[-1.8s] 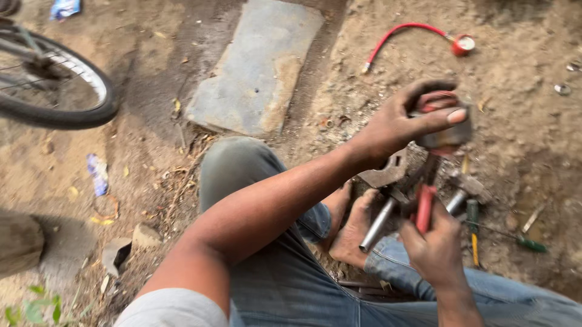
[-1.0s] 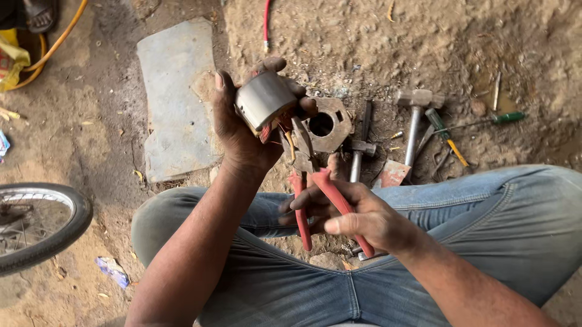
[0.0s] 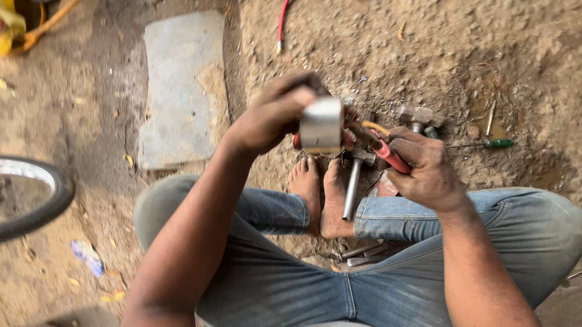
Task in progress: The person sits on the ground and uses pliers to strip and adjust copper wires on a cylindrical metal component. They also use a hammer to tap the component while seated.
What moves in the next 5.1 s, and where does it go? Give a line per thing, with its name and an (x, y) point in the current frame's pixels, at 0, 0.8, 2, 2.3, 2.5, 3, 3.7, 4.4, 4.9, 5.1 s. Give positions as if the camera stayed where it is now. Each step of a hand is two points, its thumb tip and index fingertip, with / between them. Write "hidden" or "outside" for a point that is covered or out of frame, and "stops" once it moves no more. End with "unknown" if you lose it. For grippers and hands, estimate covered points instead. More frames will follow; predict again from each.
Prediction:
cylindrical motor stator with copper windings: (322, 125) (321, 111) (344, 129) (335, 128) (341, 133) (332, 118) (336, 124) (347, 132) (339, 121) (333, 120)
red-handled pliers: (380, 147) (360, 160) (348, 192) (347, 189) (352, 193) (351, 177) (358, 170) (355, 190) (365, 171) (361, 164)
left hand: (314, 94)/(329, 89) (314, 97)/(317, 89) (326, 115)/(347, 91) (308, 111)/(342, 93) (312, 116)/(352, 99) (315, 106)/(335, 82) (343, 113)/(331, 86) (326, 120)/(356, 97) (337, 112)/(320, 89) (344, 111)/(308, 91)
right hand: (384, 161)/(382, 150) (361, 183)/(363, 167) (362, 214)/(338, 196) (356, 211)/(333, 195) (369, 218)/(338, 201) (355, 208)/(342, 188) (352, 185)/(357, 172) (364, 220)/(342, 201) (362, 193)/(363, 175) (360, 185)/(365, 167)

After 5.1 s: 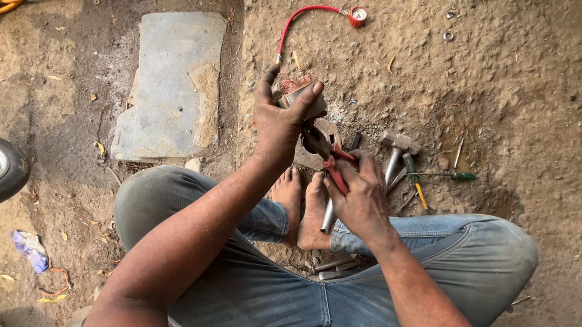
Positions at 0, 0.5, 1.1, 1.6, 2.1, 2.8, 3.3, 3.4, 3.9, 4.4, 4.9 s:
cylindrical motor stator with copper windings: (304, 100) (294, 107) (305, 108) (311, 116) (322, 115) (337, 112) (346, 108) (344, 101) (328, 84) (331, 102) (318, 105)
red-handled pliers: (330, 158) (328, 161) (329, 172) (328, 173) (336, 172) (344, 163) (357, 153) (361, 146) (345, 144) (335, 177) (326, 172)
left hand: (317, 86)/(280, 64) (313, 97)/(288, 85) (296, 85)/(308, 90) (304, 92)/(318, 100) (334, 99)/(320, 99) (350, 101)/(347, 94) (360, 98)/(361, 98) (358, 88)/(354, 92) (347, 70)/(320, 63) (311, 74)/(345, 80) (297, 75)/(332, 71)
right hand: (326, 181)/(335, 162) (321, 183)/(329, 162) (326, 194)/(328, 181) (322, 196)/(325, 179) (328, 189)/(330, 176) (334, 186)/(332, 170) (353, 172)/(352, 166) (356, 166)/(353, 154) (332, 160)/(333, 149) (357, 203)/(327, 189) (334, 213)/(319, 207)

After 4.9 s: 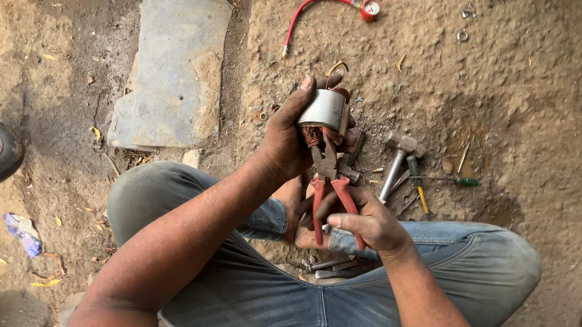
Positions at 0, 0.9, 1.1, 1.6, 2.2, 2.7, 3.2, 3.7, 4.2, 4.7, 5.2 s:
cylindrical motor stator with copper windings: (325, 112) (311, 98) (312, 96) (331, 105) (321, 140) (323, 140) (322, 138) (328, 138) (338, 139) stops
red-handled pliers: (328, 180) (344, 158) (348, 155) (363, 150) (366, 157) (350, 158) (348, 157) (373, 154) (371, 167) (371, 169) (374, 180)
left hand: (306, 81)/(342, 77) (330, 88)/(299, 76) (334, 97)/(305, 72) (342, 131)/(338, 59) (311, 152)/(334, 119) (311, 144)/(334, 111) (311, 154)/(311, 123) (325, 137)/(319, 123) (325, 154)/(334, 123) (323, 117)/(325, 102) (332, 152)/(332, 113)
right hand: (335, 222)/(320, 214) (331, 179)/(336, 163) (335, 178)/(339, 163) (350, 171)/(362, 155) (353, 169)/(360, 174) (347, 169)/(351, 173) (355, 161)/(355, 169) (387, 163)/(382, 173) (376, 171)/(378, 169) (369, 155)/(372, 158) (435, 146)/(432, 151)

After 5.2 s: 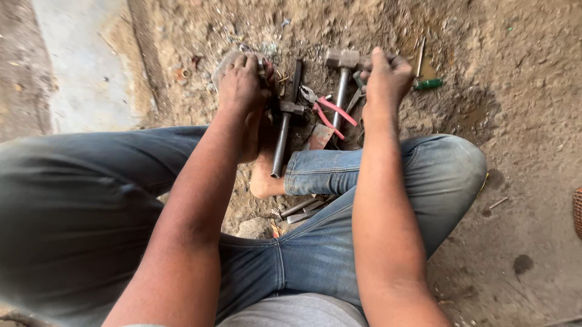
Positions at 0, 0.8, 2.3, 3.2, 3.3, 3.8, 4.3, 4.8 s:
small hammer with steel pipe handle: (283, 138) (283, 138) (283, 138) (283, 138) (283, 138) (283, 138) (291, 147) (293, 144)
long steel punch rod: hidden hidden (382, 3) (353, 168) (362, 166) (343, 47) (301, 68) (302, 74)
left hand: (270, 92)/(254, 46) (270, 86)/(263, 64) outside (273, 77)/(262, 54) (269, 73)/(262, 57) (346, 86)/(335, 59) (327, 78)/(300, 91) (321, 82)/(303, 91)
right hand: (374, 52)/(373, 59) (366, 91)/(366, 94) (426, 45)/(386, 64) (313, 134)/(317, 192) (322, 135)/(326, 195) (325, 80)/(323, 93) (293, 140)/(311, 138) (290, 149)/(303, 136)

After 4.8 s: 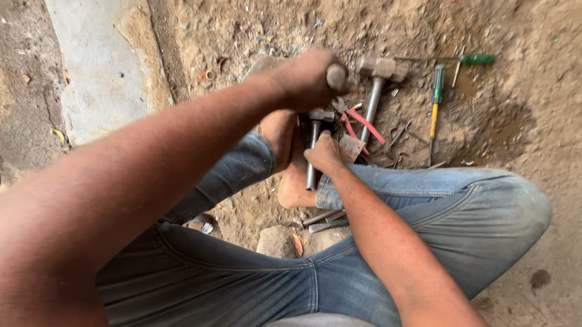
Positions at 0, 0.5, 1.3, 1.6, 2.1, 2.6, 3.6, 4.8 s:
small hammer with steel pipe handle: (315, 148) (393, 120) (480, 238) (384, 151) (424, 141) (367, 147) (400, 135) (397, 122)
long steel punch rod: (336, 77) (352, 89) (348, 69) (333, 50) (336, 53) (340, 38) (331, 27) (365, 66)
left hand: (357, 87)/(334, 95) (360, 88)/(342, 95) (361, 80)/(347, 86) (354, 58)/(334, 70) (355, 67)/(336, 76) (362, 53)/(337, 59) (353, 23)/(341, 28) (303, 72)/(306, 53)
right hand: (308, 150)/(322, 137) (394, 95)/(389, 102) (423, 163)/(413, 166) (368, 136)/(367, 149) (393, 126)/(391, 137) (350, 142)/(354, 139) (387, 106)/(385, 117) (381, 106)/(379, 115)

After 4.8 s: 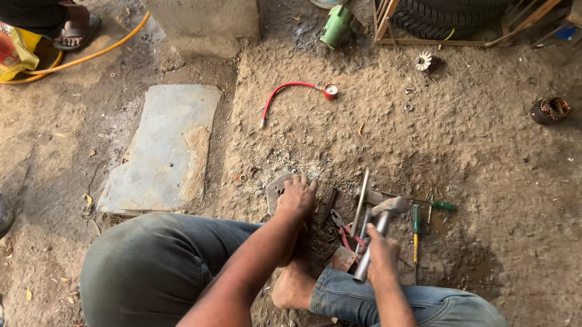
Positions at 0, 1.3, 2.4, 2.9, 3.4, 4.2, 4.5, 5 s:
cylindrical motor stator with copper windings: hidden (364, 89) (417, 105) (329, 103) (284, 107) (246, 110) (245, 125) (257, 137)
red-handled pliers: (345, 231) (345, 231) (345, 231) (343, 230) (342, 230) (355, 190) (354, 184) (305, 217)
small hammer with steel pipe handle: (377, 232) (323, 253) (306, 249) stops
left hand: (311, 191)/(315, 179) (331, 62)/(381, 80) (368, 58)/(444, 68) (295, 38)/(340, 60) (237, 117)/(269, 125) (226, 89)/(245, 92) (226, 101)/(243, 106) (241, 119)/(253, 123)
right hand: (369, 227)/(367, 234) (318, 270)/(318, 261) (323, 243)/(327, 239) (316, 235)/(333, 210) (345, 222)/(357, 221) (359, 206)/(364, 204) (361, 212)/(361, 202) (300, 239)/(305, 215)

